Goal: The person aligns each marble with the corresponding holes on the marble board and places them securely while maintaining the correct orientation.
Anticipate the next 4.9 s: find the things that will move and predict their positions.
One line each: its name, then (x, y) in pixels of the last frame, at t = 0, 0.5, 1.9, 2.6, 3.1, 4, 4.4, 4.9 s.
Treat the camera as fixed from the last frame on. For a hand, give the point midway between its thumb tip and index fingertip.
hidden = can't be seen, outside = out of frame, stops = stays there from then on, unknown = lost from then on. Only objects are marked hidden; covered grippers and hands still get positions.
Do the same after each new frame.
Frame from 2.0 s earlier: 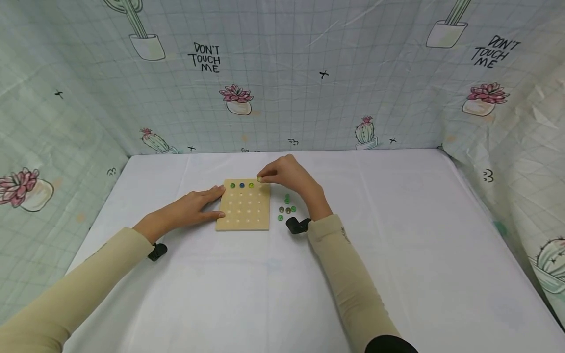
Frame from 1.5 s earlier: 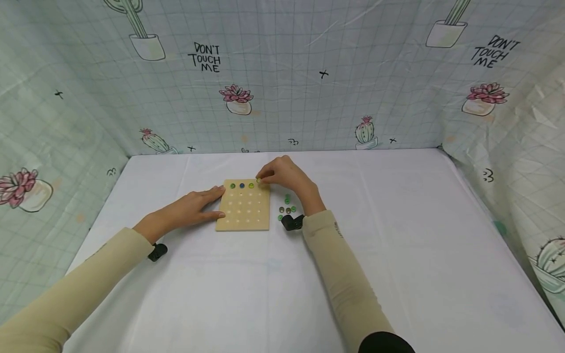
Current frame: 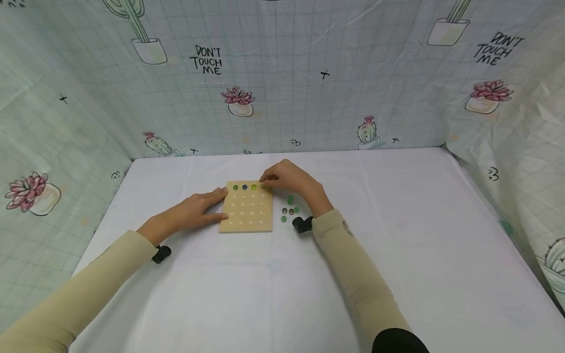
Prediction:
green glass marble: (297, 210) (297, 210) (297, 210) (296, 210) (296, 210) (293, 204) (292, 203) (290, 199)
right hand: (260, 185) (275, 189) (295, 213) (295, 216) (294, 215) (293, 208) (292, 205) (289, 202)

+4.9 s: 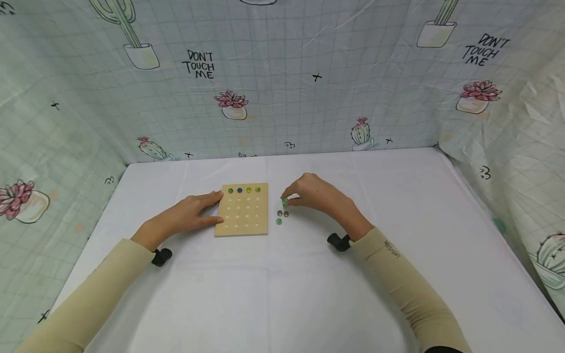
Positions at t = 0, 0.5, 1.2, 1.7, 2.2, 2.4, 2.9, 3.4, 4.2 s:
green glass marble: (284, 201) (271, 199) (253, 195) (248, 195) (244, 194) (242, 193) (239, 193) (235, 194) (232, 195)
right hand: (283, 204) (270, 203) (251, 199) (245, 197) (241, 197) (239, 196) (235, 196) (231, 196) (228, 195)

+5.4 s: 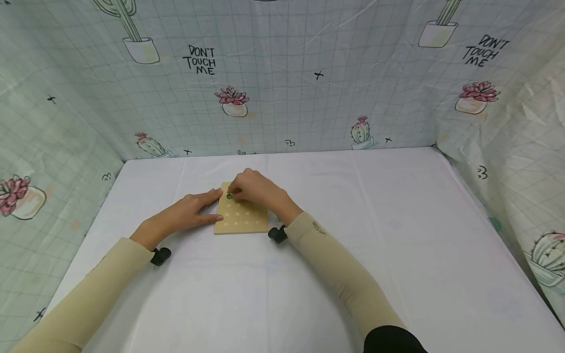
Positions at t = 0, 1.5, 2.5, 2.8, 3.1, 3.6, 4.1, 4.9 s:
green glass marble: hidden (286, 198) (285, 197) (285, 195) (286, 193) (285, 191) (284, 191) (277, 190)
right hand: (228, 197) (284, 201) (283, 200) (284, 197) (285, 196) (284, 195) (283, 192) (276, 192)

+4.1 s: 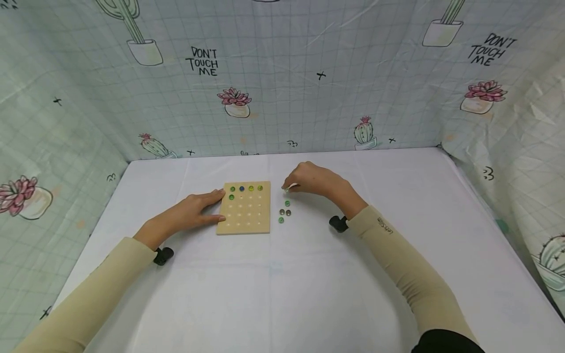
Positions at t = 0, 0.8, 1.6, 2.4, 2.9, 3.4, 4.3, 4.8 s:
green glass marble: (286, 191) (279, 190) (272, 191) (262, 192) (255, 193) (249, 193) (241, 192) (240, 193)
right hand: (285, 193) (279, 193) (271, 193) (260, 195) (253, 196) (246, 196) (238, 194) (235, 194)

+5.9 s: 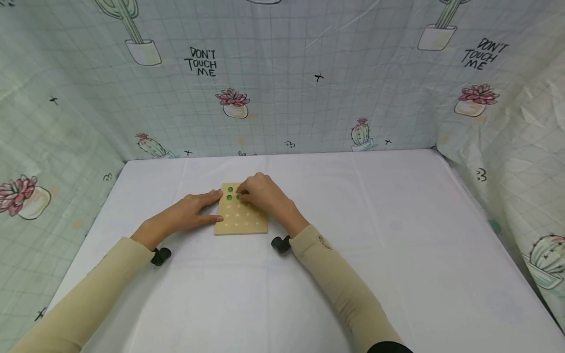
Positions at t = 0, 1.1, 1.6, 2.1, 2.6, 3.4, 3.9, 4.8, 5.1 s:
red-brown glass marble: (286, 212) (286, 212) (286, 212) (286, 212) (286, 212) (286, 207) (282, 204) (272, 199) (268, 198)
right hand: (235, 196) (280, 204) (286, 212) (285, 214) (284, 215) (285, 208) (281, 206) (270, 202) (266, 201)

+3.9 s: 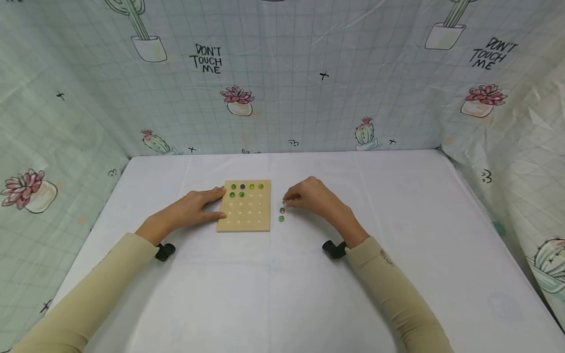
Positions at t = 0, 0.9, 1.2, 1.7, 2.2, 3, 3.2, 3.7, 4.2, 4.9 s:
red-brown glass marble: (285, 202) (275, 198) (271, 196) (266, 195) (262, 193) (257, 190) (256, 189) (253, 189) (250, 190) (251, 194)
right hand: (284, 204) (274, 200) (269, 199) (264, 197) (260, 195) (253, 190) (252, 190) (249, 191) stops

